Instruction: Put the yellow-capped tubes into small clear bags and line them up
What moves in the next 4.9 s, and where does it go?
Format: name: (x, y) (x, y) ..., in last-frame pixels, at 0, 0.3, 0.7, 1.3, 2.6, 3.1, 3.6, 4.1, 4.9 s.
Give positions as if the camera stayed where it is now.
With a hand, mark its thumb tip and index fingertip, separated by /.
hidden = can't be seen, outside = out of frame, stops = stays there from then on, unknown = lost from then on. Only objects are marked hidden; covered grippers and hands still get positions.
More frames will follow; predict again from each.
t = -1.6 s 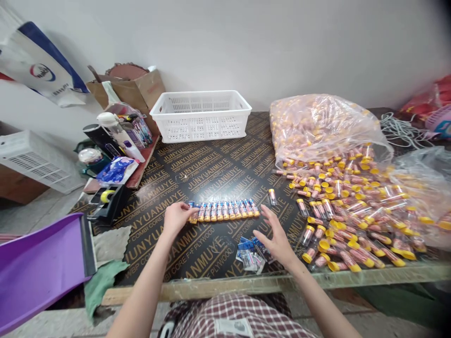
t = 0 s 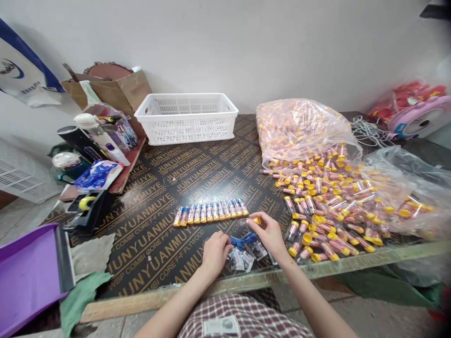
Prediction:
yellow-capped tube: (254, 221) (248, 223) (244, 221) (237, 222) (223, 231) (229, 240) (234, 245) (181, 213) (171, 216)
small clear bag with blue top: (235, 244) (236, 246) (230, 242) (217, 221) (214, 223) (228, 236) (232, 241) (180, 209) (172, 214)
yellow-capped tube: (290, 205) (290, 205) (290, 205) (290, 205) (290, 205) (290, 205) (290, 205) (290, 205) (277, 201)
left hand: (231, 245)/(230, 247) (229, 247)/(230, 248) (226, 238)/(221, 238) (212, 215)/(211, 219) (208, 213)/(211, 219) (231, 229)/(233, 231) (236, 238)/(238, 238) (191, 211)/(184, 213) (222, 237)/(219, 237)
right hand: (249, 220)/(250, 219) (247, 222)/(248, 222) (248, 225)/(247, 220) (244, 235)/(240, 223) (235, 244)/(226, 232) (239, 248)/(236, 219) (240, 256)/(234, 224) (261, 216)/(266, 197) (271, 205)/(274, 191)

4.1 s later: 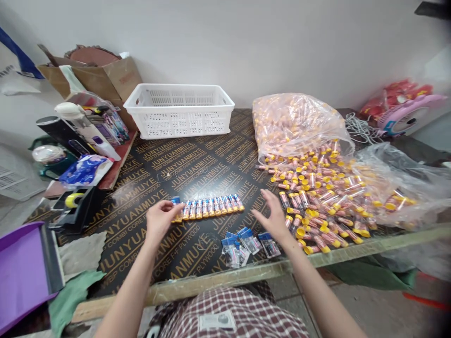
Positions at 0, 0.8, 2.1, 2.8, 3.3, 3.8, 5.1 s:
yellow-capped tube: (177, 209) (167, 213) stops
small clear bag with blue top: (176, 206) (168, 210) stops
yellow-capped tube: (285, 200) (273, 197) (233, 221) (224, 228) (231, 240) (231, 241) (247, 201)
small clear bag with blue top: hidden (229, 242) (214, 220) (214, 218) (230, 236) (230, 236) (246, 199)
left hand: (187, 207)/(180, 209) (219, 233)/(216, 233) (209, 214)/(207, 216) (217, 216)/(215, 215) (233, 233)/(235, 235) (235, 234)/(236, 237) (226, 242)/(227, 244)
right hand: (257, 212)/(263, 193) (268, 201)/(270, 187) (241, 231)/(238, 221) (236, 236)/(227, 229) (236, 249)/(231, 218) (236, 251)/(233, 218) (251, 210)/(237, 191)

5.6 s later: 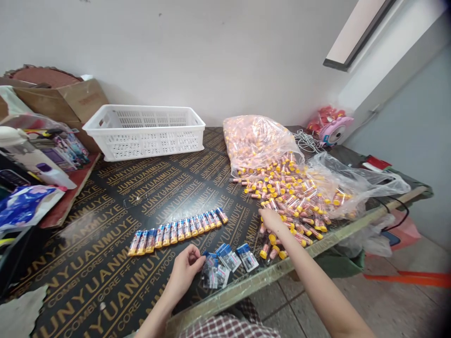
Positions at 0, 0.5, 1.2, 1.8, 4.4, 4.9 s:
yellow-capped tube: (263, 217) (231, 223) (200, 250) (208, 258) hidden (127, 250)
small clear bag with blue top: (209, 265) (190, 243) (189, 244) (205, 253) hidden (128, 246)
left hand: (206, 258)/(200, 261) (191, 241)/(189, 241) (183, 235)/(186, 239) (208, 250)/(210, 251) unknown
right hand: (256, 216)/(257, 211) (235, 224)/(231, 216) (211, 258)/(202, 248) (215, 269)/(207, 235) (328, 178)/(333, 175) (251, 221)/(254, 220)

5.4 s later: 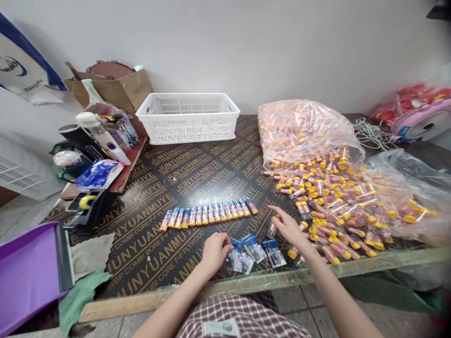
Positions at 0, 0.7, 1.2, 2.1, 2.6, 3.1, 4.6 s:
yellow-capped tube: (272, 229) (258, 223) (239, 225) (232, 243) (234, 246) (234, 246) hidden
small clear bag with blue top: (235, 248) (230, 238) (217, 222) (230, 239) (232, 243) (232, 241) hidden
left hand: (231, 246)/(230, 248) (229, 238)/(221, 231) (209, 214)/(208, 218) (233, 235)/(235, 234) (238, 240)/(237, 240) (238, 239)/(237, 239) (232, 244)/(227, 247)
right hand: (274, 218)/(268, 207) (264, 213)/(256, 205) (245, 236)/(243, 227) (238, 253)/(234, 220) (240, 259)/(233, 225) (241, 259)/(231, 226) (274, 200)/(274, 194)

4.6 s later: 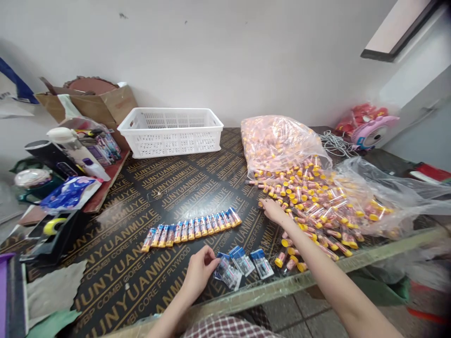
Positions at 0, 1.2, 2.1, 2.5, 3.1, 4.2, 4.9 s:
yellow-capped tube: (263, 204) (221, 255) (221, 260) (221, 260) (220, 262) (228, 218) hidden
small clear bag with blue top: (224, 266) (210, 245) (219, 256) (219, 256) (219, 257) (227, 215) hidden
left hand: (219, 260)/(214, 263) (205, 235)/(208, 241) (222, 249)/(225, 255) (222, 250)/(225, 256) (223, 251)/(225, 256) (224, 268)/(216, 263) (216, 263)/(217, 259)
right hand: (260, 209)/(260, 203) (220, 259)/(219, 238) (229, 273)/(217, 238) (230, 273)/(219, 237) (229, 274)/(219, 237) (231, 225)/(219, 206) (261, 231)/(257, 230)

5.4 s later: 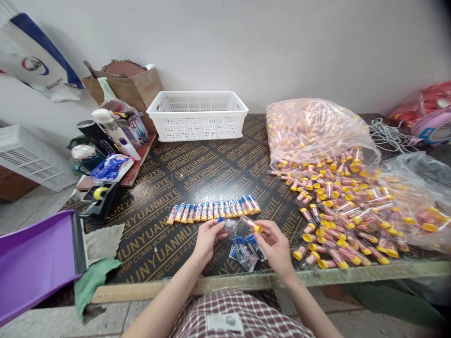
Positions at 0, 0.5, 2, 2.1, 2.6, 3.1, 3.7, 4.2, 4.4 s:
yellow-capped tube: (252, 225) (246, 227) (250, 247) (250, 247) (251, 245) (241, 206) hidden hidden hidden
small clear bag with blue top: (228, 225) (225, 221) (247, 242) (247, 242) (248, 240) (240, 202) hidden hidden hidden
yellow-capped tube: hidden hidden hidden hidden hidden (313, 228) (308, 231) (265, 225) (257, 224)
left hand: (227, 222)/(225, 223) (220, 215)/(220, 221) (253, 241)/(251, 239) (252, 242)/(250, 240) (253, 238)/(248, 240) (249, 202)/(240, 194) (237, 241)/(236, 242) (236, 241)/(233, 242) (232, 242)/(232, 243)
right hand: (256, 232)/(255, 225) (252, 241)/(250, 230) (254, 260)/(250, 224) (254, 261)/(250, 224) (252, 257)/(252, 221) (283, 235)/(280, 219) (303, 234)/(299, 230) (268, 227)/(264, 221) (263, 229)/(262, 224)

